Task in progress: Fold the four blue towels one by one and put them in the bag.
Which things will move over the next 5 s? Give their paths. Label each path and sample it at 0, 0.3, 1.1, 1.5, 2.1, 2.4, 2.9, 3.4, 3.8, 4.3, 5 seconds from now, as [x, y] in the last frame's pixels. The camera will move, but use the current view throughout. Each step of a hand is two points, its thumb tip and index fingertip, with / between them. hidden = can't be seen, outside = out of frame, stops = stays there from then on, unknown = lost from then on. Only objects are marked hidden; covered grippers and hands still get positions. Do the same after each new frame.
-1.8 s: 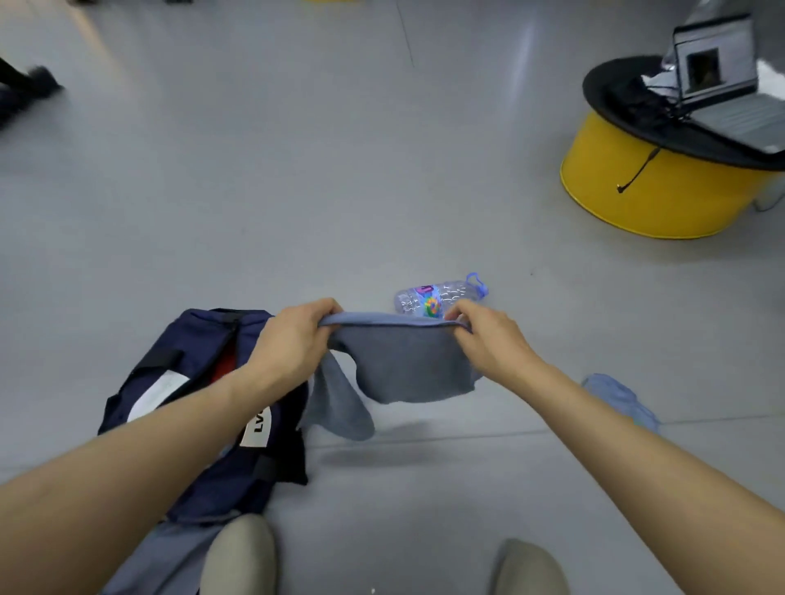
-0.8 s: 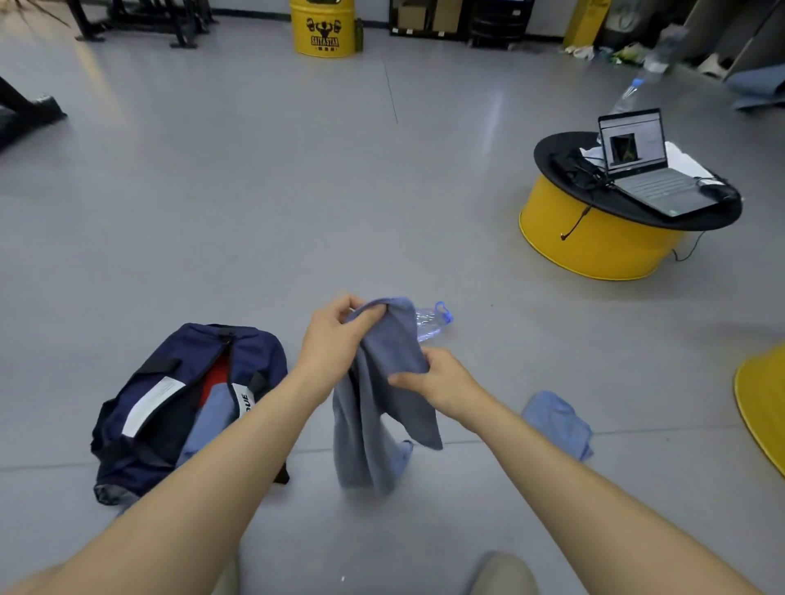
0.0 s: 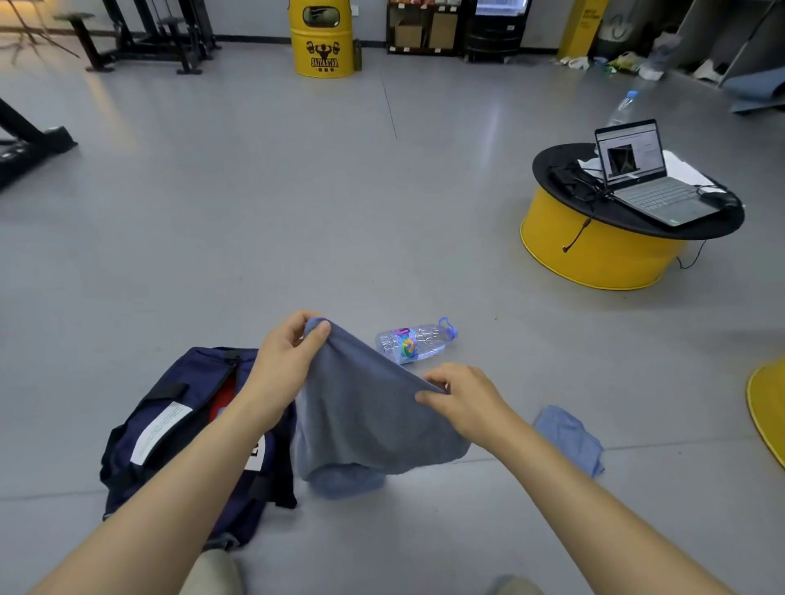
blue towel: [365, 411] [359, 400] [386, 323] [386, 447] [382, 525] [383, 491] [381, 450] [379, 447] [379, 444] [383, 443] [372, 440]
left hand: [325, 323]/[331, 335] [285, 317]/[293, 315] [264, 265]/[267, 267] [293, 496]/[287, 502] outside [311, 531]/[311, 533] [325, 397]/[326, 402] [358, 435]/[359, 416] [362, 442]/[360, 414] [341, 516]/[346, 481] [320, 490]/[327, 484]
right hand: [419, 393]/[428, 403] [464, 370]/[469, 380] [498, 293]/[487, 291] [474, 507]/[475, 514] outside [443, 545]/[438, 548] [427, 398]/[426, 405] [393, 438]/[400, 416] [392, 444]/[398, 417] [419, 504]/[414, 479] [424, 494]/[412, 477]

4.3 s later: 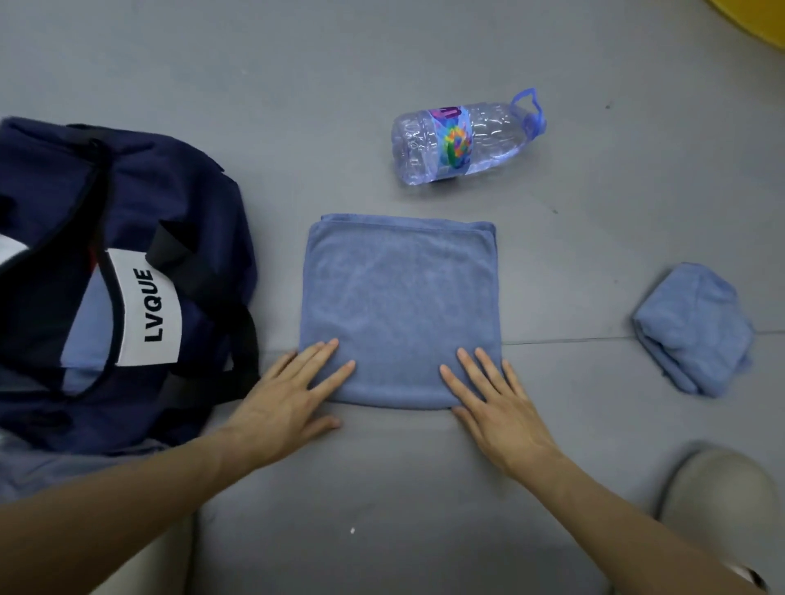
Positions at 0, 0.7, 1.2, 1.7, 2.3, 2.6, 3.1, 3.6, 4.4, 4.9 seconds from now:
blue towel: [401, 313] [384, 307] [378, 288] [377, 282] [370, 287] [372, 279] [369, 283] [375, 305] stops
left hand: [334, 418]/[342, 365] [297, 385]/[310, 371] [302, 245]/[296, 254] [365, 310]/[357, 272] [342, 399]/[354, 352] [347, 391]/[353, 345] [352, 341]/[344, 336] [353, 332]/[343, 320] [348, 327]/[347, 306] [358, 314]/[337, 329]
right hand: [455, 404]/[449, 366] [466, 393]/[446, 363] [458, 251]/[457, 248] [420, 321]/[426, 283] [394, 379]/[388, 344] [387, 355]/[387, 342] [402, 357]/[393, 329] [380, 365]/[378, 323] [389, 347]/[401, 316] [388, 336]/[396, 294]

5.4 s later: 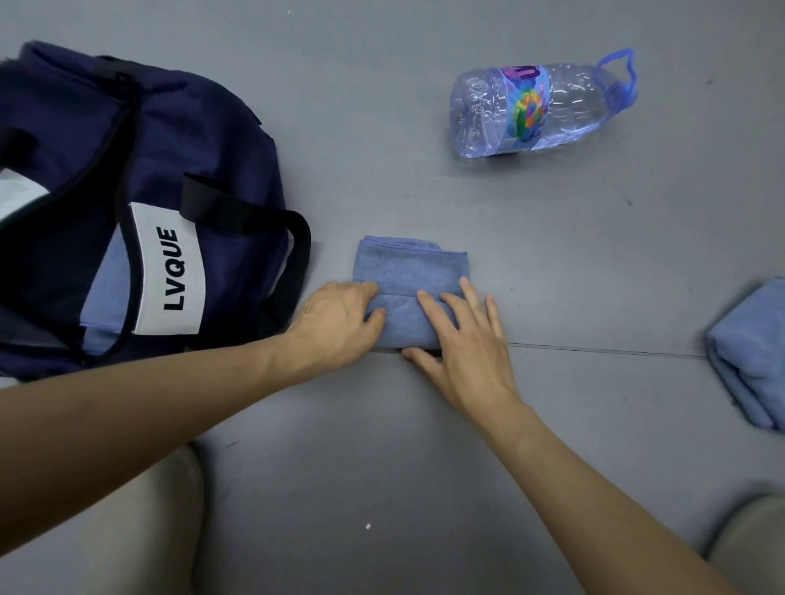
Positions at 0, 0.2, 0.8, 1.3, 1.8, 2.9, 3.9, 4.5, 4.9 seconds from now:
blue towel: [410, 292] [410, 289] [411, 288] [390, 286] [375, 305] [17, 212] [97, 246] [86, 261] [140, 249]
left hand: [377, 304]/[362, 312] [380, 305]/[371, 297] [367, 324]/[387, 292] [386, 275]/[374, 252] [369, 291]/[374, 254] [86, 231]/[63, 158] [142, 263]/[131, 198] [99, 252]/[67, 194] [197, 291]/[186, 222]
right hand: [410, 346]/[430, 294] [416, 342]/[433, 285] [413, 332]/[421, 279] [417, 315]/[390, 271] [380, 313]/[387, 274] [117, 287]/[143, 212] [131, 310]/[143, 218] [136, 313]/[139, 217] [129, 321]/[133, 227]

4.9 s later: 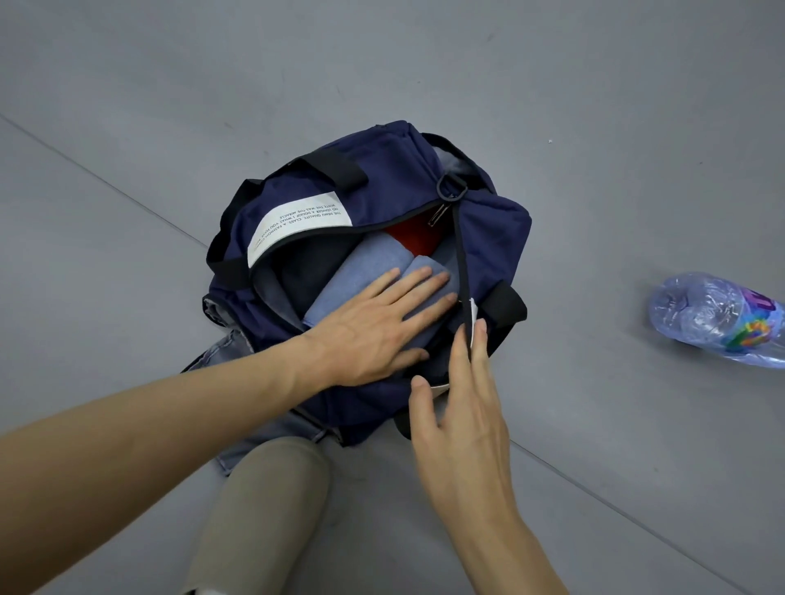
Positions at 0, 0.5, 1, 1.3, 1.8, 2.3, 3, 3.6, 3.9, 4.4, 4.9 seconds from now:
blue towel: [421, 307] [413, 324] [397, 331] stops
blue towel: outside outside outside outside outside outside outside outside [776, 586] outside [767, 529]
left hand: [426, 351]/[445, 292] [413, 353]/[425, 295] [491, 407]/[530, 271] unknown
right hand: [416, 376]/[463, 310] [410, 378]/[465, 312] [561, 482]/[632, 363] unknown

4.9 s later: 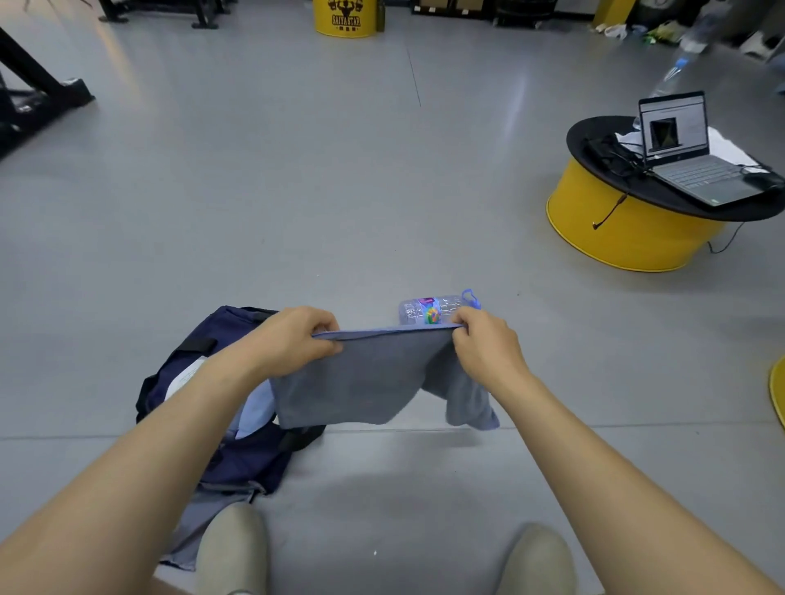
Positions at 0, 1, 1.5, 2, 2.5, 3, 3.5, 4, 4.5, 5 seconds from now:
blue towel: [380, 374] [379, 396] [388, 375] [401, 308] [424, 321] [404, 436] [401, 469] [403, 455] [407, 444] [407, 439]
left hand: [338, 346]/[330, 350] [394, 345]/[399, 318] [323, 277]/[339, 276] [292, 195]/[304, 198] [297, 286]/[313, 290] [310, 502]/[313, 505] [356, 491]/[356, 493] [372, 369]/[378, 346] [384, 349]/[383, 345] [371, 377]/[368, 373]
right hand: [472, 336]/[459, 338] [387, 323]/[383, 330] [421, 357]/[451, 365] [497, 226]/[494, 231] [543, 309]/[534, 309] [474, 511]/[469, 514] [444, 486]/[453, 500] [448, 374]/[455, 358] [433, 406]/[436, 385] [432, 436]/[432, 411]

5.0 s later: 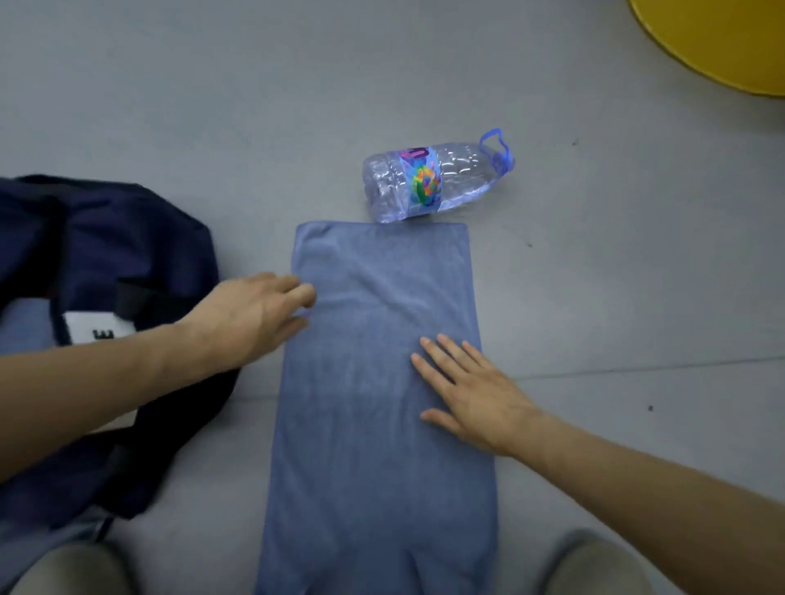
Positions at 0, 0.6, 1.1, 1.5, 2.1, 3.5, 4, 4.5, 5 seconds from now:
blue towel: [383, 399] [383, 403] [380, 401] [373, 353] [382, 315] [365, 359] [366, 360] [356, 374] [362, 346]
left hand: [303, 314]/[297, 305] outside [265, 561]/[258, 556] [258, 312]/[259, 317] [311, 259]/[321, 238] [260, 469]/[272, 453] [266, 454]/[264, 452] [254, 438]/[256, 439] [276, 286]/[285, 284]
right hand: [423, 408]/[423, 358] outside [454, 528]/[465, 542] [475, 317]/[470, 321] [449, 256]/[464, 234] [433, 465]/[425, 443] [435, 483]/[425, 436] [444, 465]/[435, 469] [439, 309]/[455, 321]

